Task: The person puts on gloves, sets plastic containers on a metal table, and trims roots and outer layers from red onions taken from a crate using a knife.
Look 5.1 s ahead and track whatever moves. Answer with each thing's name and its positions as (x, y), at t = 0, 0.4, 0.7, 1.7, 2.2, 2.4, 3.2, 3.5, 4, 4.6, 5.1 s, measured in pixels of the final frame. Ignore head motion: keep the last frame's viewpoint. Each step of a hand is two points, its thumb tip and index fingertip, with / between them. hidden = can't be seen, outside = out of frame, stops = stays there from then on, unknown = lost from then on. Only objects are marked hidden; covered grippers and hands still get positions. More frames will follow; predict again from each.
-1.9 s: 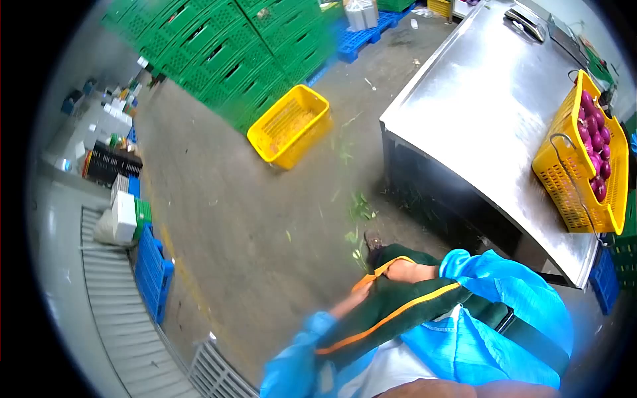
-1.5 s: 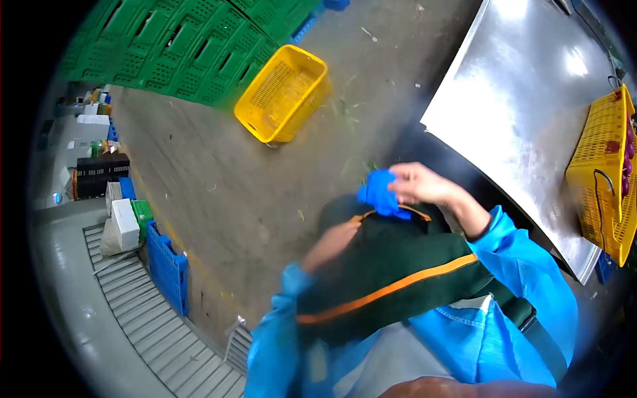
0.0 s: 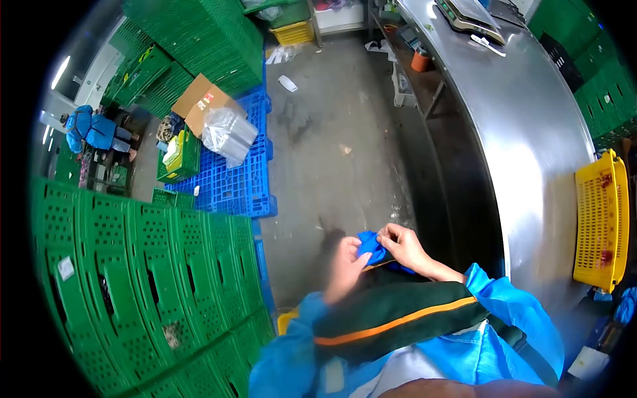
white plastic bin: (403, 88) (403, 88) (403, 88) (403, 88) (403, 88) (405, 85) (379, 83) stops
stack of clear plastic containers: hidden hidden hidden hidden hidden (405, 78) (405, 78) (379, 87) (378, 89) (360, 52) (421, 39)
left hand: (369, 254)/(361, 243) (302, 126)/(295, 105) (301, 85)/(302, 78) (313, 15)/(317, 18) (320, 61)/(321, 65) (332, 68)/(334, 72) (323, 74)/(323, 78) (328, 73)/(329, 78) (325, 82)/(326, 85) (327, 22)/(329, 28) outside
right hand: (380, 239)/(381, 238) (318, 124)/(323, 113) (308, 79)/(310, 73) (311, 14)/(312, 13) (374, 68)/(377, 68) (392, 76)/(397, 74) (349, 77)/(352, 75) (382, 86)/(393, 86) (385, 90)/(390, 90) (356, 54)/(360, 60) (415, 36)/(417, 42)

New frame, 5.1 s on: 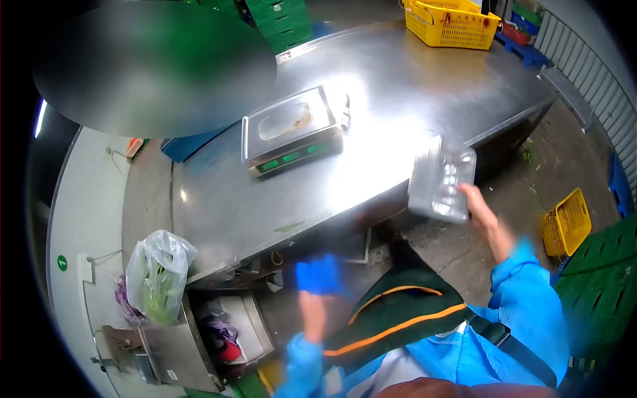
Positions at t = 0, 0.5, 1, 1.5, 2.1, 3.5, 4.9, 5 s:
stack of clear plastic containers: (442, 182) (458, 85) (456, 78) stops
left hand: (315, 279)/(308, 268) (360, 141)/(352, 144) (395, 100)/(405, 102) (410, 89)/(411, 91) (434, 114)/(435, 111) (460, 92)/(455, 97) (491, 33)/(491, 34) (493, 36)/(494, 38)
right hand: (458, 187)/(446, 187) (466, 82)/(461, 91) (414, 105)/(421, 106) (420, 111)/(426, 112) (442, 110)/(451, 112) (448, 103)/(449, 101) (503, 60)/(505, 58) (503, 64)/(504, 63)

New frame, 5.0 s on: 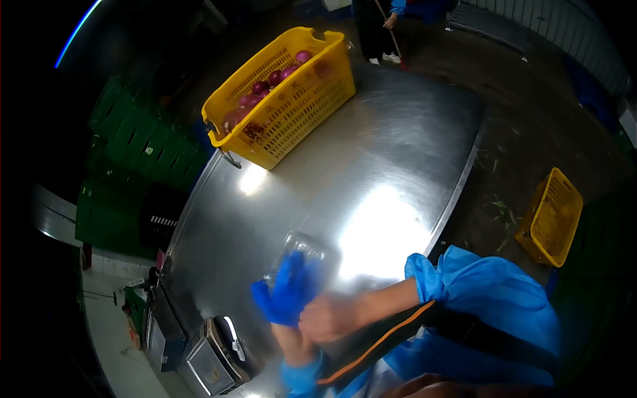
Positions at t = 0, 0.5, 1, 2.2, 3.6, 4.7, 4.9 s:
left hand: (265, 296)/(278, 270) (335, 311)/(333, 296) (267, 328)/(292, 291) (218, 353)/(212, 306) (276, 304)/(306, 282) (319, 253)/(348, 235) (325, 263)/(351, 243)
right hand: (312, 333)/(315, 326) (325, 328)/(331, 321) (323, 346)/(320, 342) (265, 331)/(262, 324) (307, 347)/(310, 344) (268, 107)/(277, 95) (270, 109)/(279, 97)

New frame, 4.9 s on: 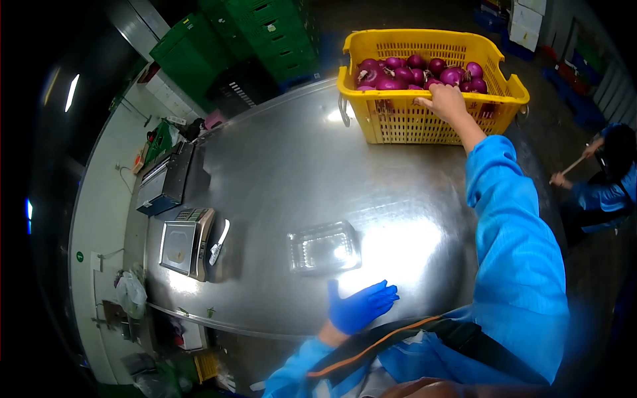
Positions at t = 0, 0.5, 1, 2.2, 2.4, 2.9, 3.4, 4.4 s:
yellow crate of red onions: (431, 87) (441, 133) (447, 140) stops
digital weighing scale: (186, 244) (186, 244) (186, 244) (186, 244) (186, 244) (186, 244) (192, 246) (239, 209)
curved knife with white handle: (219, 242) (219, 242) (219, 242) (219, 242) (219, 242) (219, 242) (219, 242) (261, 257)
left hand: (352, 284)/(385, 281) (337, 285)/(385, 285) (328, 287)/(342, 272) (323, 311)/(334, 305) (316, 309)/(331, 304) (243, 302)/(229, 285) (158, 262)/(159, 257) (187, 221)/(199, 221)
right hand: (418, 99)/(434, 95) (430, 172)/(447, 166) (321, 303)/(327, 285) (290, 331)/(298, 333) (288, 338)/(296, 341) (251, 334)/(259, 335) (211, 256)/(225, 259) (258, 268)/(266, 268)

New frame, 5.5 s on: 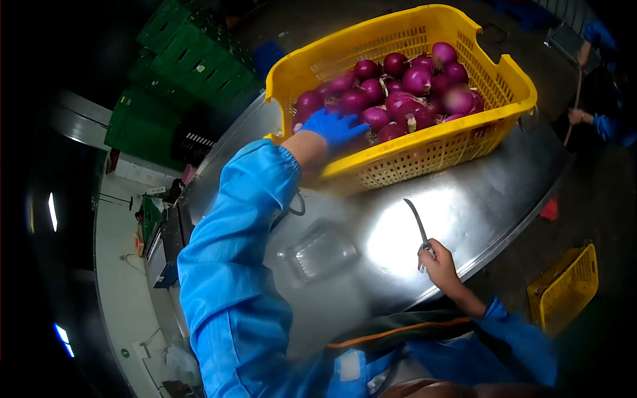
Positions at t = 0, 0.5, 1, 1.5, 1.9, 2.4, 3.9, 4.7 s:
curved knife with white handle: (422, 234) (439, 217) (395, 251) (414, 251) (416, 239) (402, 262) (410, 239) (415, 263)
red onion: hidden (305, 117) (372, 252) (379, 275) (376, 265) (369, 262) (372, 264) (366, 271)
left hand: (349, 143)/(363, 123) (311, 119)/(325, 104) (363, 256)/(368, 226) (370, 270)/(388, 251) (374, 270)/(370, 238) (372, 268)/(358, 237) (375, 278)/(374, 250) (386, 290)/(356, 249)
right hand: (421, 251)/(420, 254) (437, 234)/(432, 229) (413, 256)/(405, 246) (426, 250)/(423, 241) (407, 254)/(405, 247) (410, 267)/(411, 259) (405, 259)/(403, 246) (414, 274)/(405, 261)

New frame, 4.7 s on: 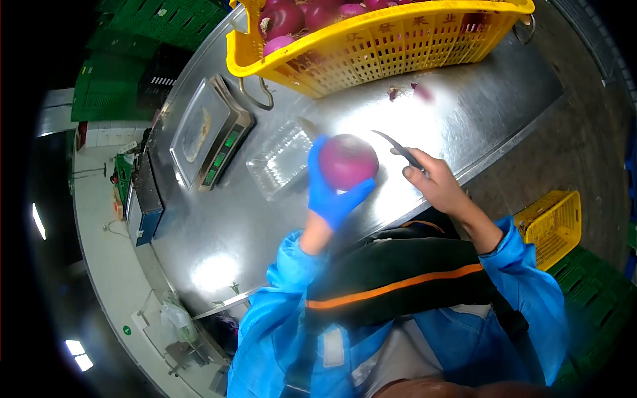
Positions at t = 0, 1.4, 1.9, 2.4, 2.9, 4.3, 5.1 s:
single clear plastic container: hidden hidden hidden hidden (275, 199) (333, 186) (333, 186)
curved knife with white handle: (405, 153) (398, 162) (408, 143) (404, 156) (398, 160) (397, 116) (448, 49)
red onion: (347, 162) (365, 165) (392, 158) (388, 171) (379, 181) (328, 193) (328, 193)
red onion: hidden hidden hidden hidden hidden (325, 9) (368, 19)
left hand: (373, 184)/(333, 139) (390, 181)/(344, 139) (381, 175)/(349, 134) (281, 162)/(273, 162) (294, 193)/(290, 194) (319, 10)/outside (375, 39)/outside
right hand: (405, 166)/(393, 152) (392, 164)/(397, 158) (413, 139)/(396, 152) (403, 155)/(391, 158) (395, 175)/(376, 157) (402, 127)/(401, 124) (431, 66)/(422, 43)

